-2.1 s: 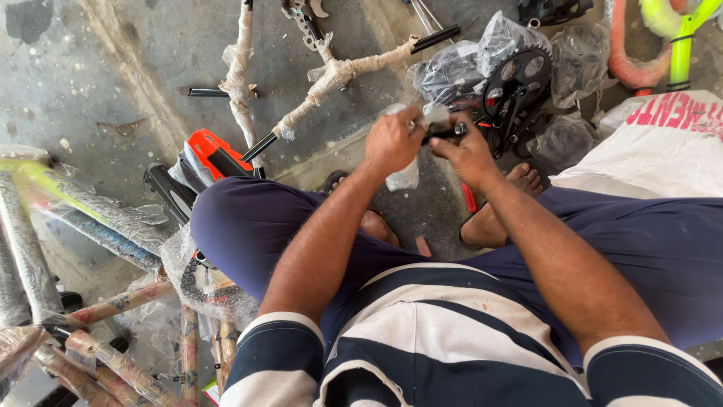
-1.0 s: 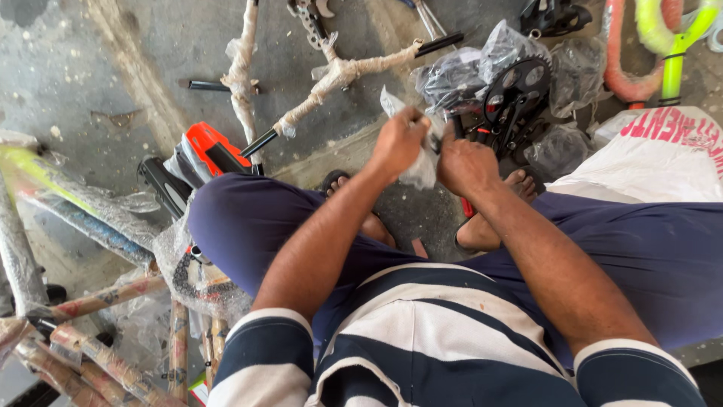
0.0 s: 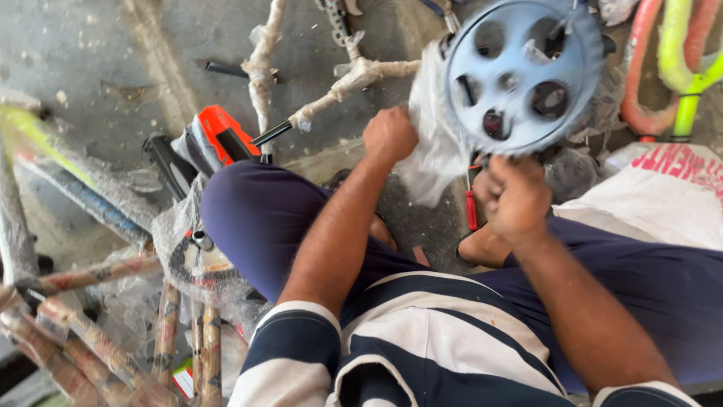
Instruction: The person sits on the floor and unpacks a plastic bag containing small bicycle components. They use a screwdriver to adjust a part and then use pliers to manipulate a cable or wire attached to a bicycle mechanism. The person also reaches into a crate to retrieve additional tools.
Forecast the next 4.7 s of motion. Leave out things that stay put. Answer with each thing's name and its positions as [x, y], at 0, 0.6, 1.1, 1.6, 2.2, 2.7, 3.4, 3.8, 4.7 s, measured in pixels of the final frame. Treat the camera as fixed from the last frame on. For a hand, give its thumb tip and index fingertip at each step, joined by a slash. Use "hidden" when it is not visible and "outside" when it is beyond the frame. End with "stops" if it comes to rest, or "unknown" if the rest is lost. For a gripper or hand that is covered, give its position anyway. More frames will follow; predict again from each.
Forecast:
black chainring with crank arm: [522, 77] [601, 118] [569, 122] [569, 122] [569, 122] hidden hidden hidden hidden
clear plastic crankset wrapper: [435, 130] [441, 128] [445, 109] [461, 100] [427, 132] [143, 217] [284, 307] [314, 326] [288, 363]
left hand: [398, 116]/[401, 112] [391, 101]/[398, 91] [421, 67]/[443, 70] [459, 141]/[409, 87] [411, 123]/[429, 114] [158, 221]/[165, 228] [313, 314]/[324, 317] [316, 332]/[309, 334] [302, 355]/[286, 350]
right hand: [500, 157]/[494, 163] [581, 151]/[590, 160] [470, 108]/[471, 77] [431, 97]/[425, 74] [418, 152]/[434, 108] [428, 142]/[421, 113] [393, 180]/[388, 167] [361, 287]/[351, 279] [274, 367]/[256, 342]

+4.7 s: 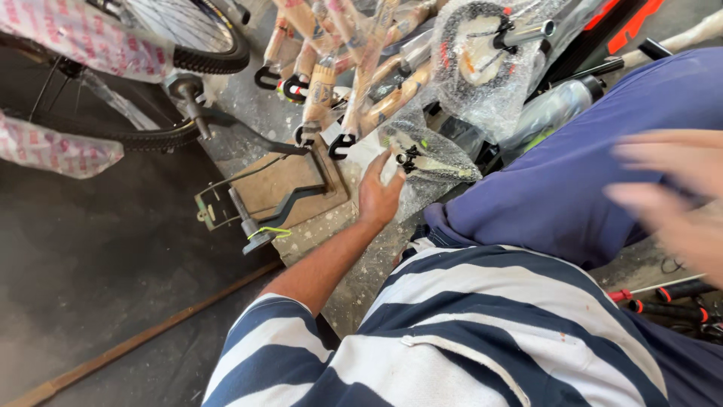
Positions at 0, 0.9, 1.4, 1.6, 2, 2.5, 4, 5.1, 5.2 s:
clear plastic crankset wrapper: [378, 158] [408, 144] [408, 140] [392, 142] [388, 140] [381, 137] hidden hidden hidden
left hand: [400, 171]/[386, 149] [406, 154]/[402, 147] [392, 118]/[385, 116] [392, 113]/[385, 111] [381, 121]/[368, 120] [400, 189]/[385, 175] outside outside outside
right hand: [588, 199]/[589, 156] [429, 163]/[410, 140] [418, 165]/[409, 137] [406, 185]/[396, 150] [471, 193]/[457, 146] [694, 142]/[708, 129] outside outside outside

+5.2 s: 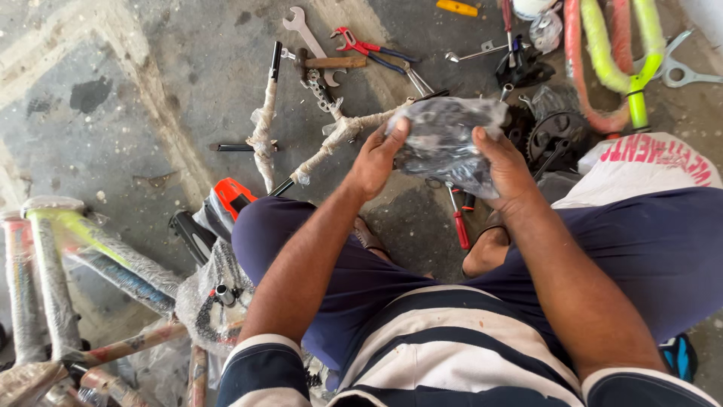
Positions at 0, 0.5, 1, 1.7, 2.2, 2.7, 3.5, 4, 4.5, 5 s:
clear plastic parts bag: [446, 141] [421, 158] [412, 165] [398, 148] [437, 151] [411, 154] [408, 172] [406, 162] [397, 182] [407, 145]
black brake set with cables: [446, 145] [421, 165] [408, 174] hidden hidden [393, 161] [417, 171] [412, 176] [416, 178] [450, 134]
left hand: [410, 126]/[415, 122] [390, 122]/[387, 128] [415, 142]/[408, 138] [416, 148]/[411, 149] [433, 164]/[424, 159] [347, 142]/[349, 137] [405, 157]/[407, 144] [393, 153]/[389, 147] [401, 152]/[407, 158] [415, 161]/[391, 156]
right hand: [478, 132]/[468, 118] [449, 152]/[437, 162] [424, 154]/[424, 153] [416, 180]/[422, 158] [452, 153]/[462, 148] [499, 143]/[500, 139] [409, 172]/[423, 153] [404, 190]/[431, 143] [405, 186]/[410, 173] [476, 129]/[469, 125]

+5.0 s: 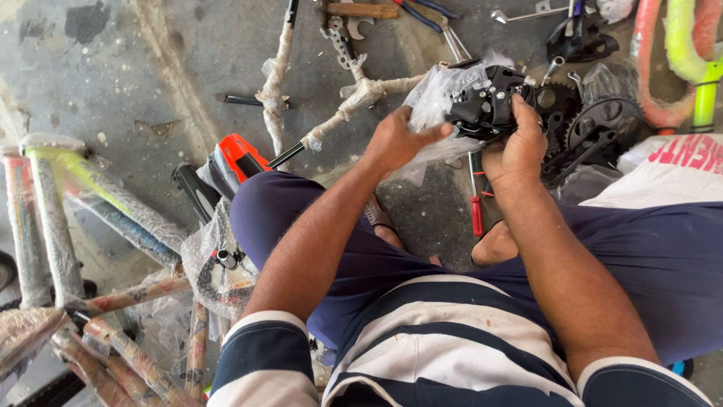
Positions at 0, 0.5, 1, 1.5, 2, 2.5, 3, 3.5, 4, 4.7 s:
clear plastic parts bag: [435, 107] [444, 106] [450, 84] [465, 92] [437, 82] [385, 63] [396, 106] [390, 104] [393, 126] hidden
black brake set with cables: [488, 102] [494, 99] [507, 92] [523, 91] [495, 91] [496, 124] [577, 103] [543, 130] stops
clear plastic parts bag: [487, 98] [487, 98] [487, 98] [487, 98] [487, 98] [487, 98] [487, 98] [443, 66] [433, 77] [389, 134]
black brake calipers: hidden hidden hidden hidden hidden hidden [474, 103] [453, 99] [451, 99] [471, 116]
left hand: [442, 128]/[414, 118] [449, 143]/[426, 118] [452, 139]/[442, 139] [446, 169]/[442, 157] [439, 124]/[421, 102] [359, 86]/[335, 65] [389, 89]/[377, 72] [403, 78]/[401, 79] [393, 100]/[398, 86] [453, 181]/[467, 115]
right hand: [518, 99]/[511, 93] [532, 98]/[522, 89] [548, 93]/[533, 81] [562, 88]/[543, 75] [547, 85]/[525, 78] [526, 109]/[516, 92] [554, 108]/[570, 87] [453, 140]/[466, 97] [478, 120]/[486, 102] [521, 82]/[508, 83]

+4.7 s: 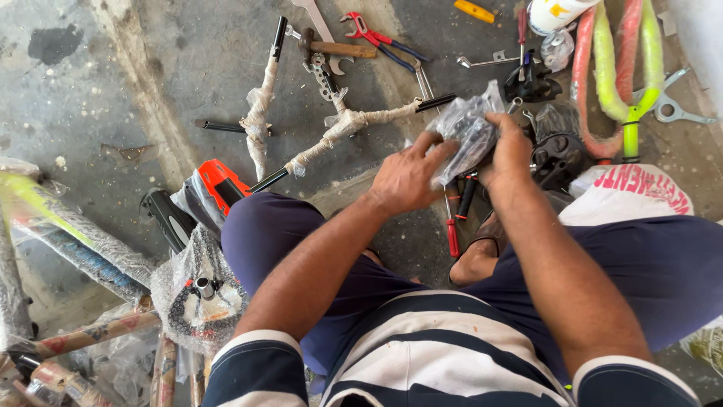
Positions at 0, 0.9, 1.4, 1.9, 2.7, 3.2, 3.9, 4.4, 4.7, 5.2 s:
clear plastic parts bag: [465, 133] [461, 165] [460, 147] [470, 138] [460, 144] [455, 140] [430, 147] [420, 147] [423, 151] [407, 150]
black brake lever: hidden hidden hidden hidden hidden [423, 162] [428, 157] [416, 157] [414, 160] [411, 150]
black brake calipers: [468, 138] [441, 182] hidden hidden [436, 158] [428, 156] [417, 154] [410, 152] [404, 151] [396, 149]
left hand: [443, 199]/[453, 140] [433, 186]/[419, 151] [433, 156]/[420, 156] [435, 154]/[416, 156] [417, 147]/[407, 151] [416, 153]/[404, 153] [404, 141]/[395, 139] [387, 154]/[397, 118] [406, 148]/[398, 147] [386, 125]/[379, 129]
right hand: [495, 113]/[484, 114] [441, 160]/[435, 153] [445, 149]/[458, 136] [425, 170]/[428, 167] [459, 150]/[467, 137] [413, 171]/[423, 169] [429, 173]/[437, 164] [428, 175]/[434, 168] [422, 176]/[420, 161] [425, 169]/[425, 156]

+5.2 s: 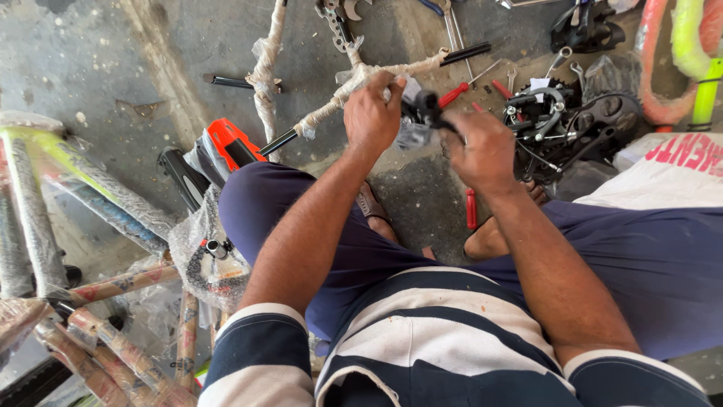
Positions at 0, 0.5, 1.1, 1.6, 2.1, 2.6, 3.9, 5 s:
clear plastic parts bag: [412, 116] [408, 115] [415, 116] [393, 135] [444, 103] [442, 141] [500, 96] [460, 115]
black brake lever: [429, 111] [449, 105] [461, 131] [461, 131] hidden hidden hidden hidden
black brake calipers: [408, 111] [409, 103] [414, 109] [398, 138] [445, 95] [431, 141] [476, 107] [452, 176]
left hand: [403, 81]/[396, 85] [393, 72]/[391, 76] [412, 89]/[410, 87] [371, 53]/[368, 62] [459, 126]/[450, 131] [503, 190]/[495, 183] [442, 101]/[435, 82] [426, 108]/[425, 98]
right hand: [443, 134]/[444, 118] [466, 117]/[474, 111] [468, 112]/[479, 101] [405, 203]/[409, 198] [452, 141]/[449, 138] [418, 171]/[428, 144] [476, 136]/[486, 91] [482, 208]/[432, 158]

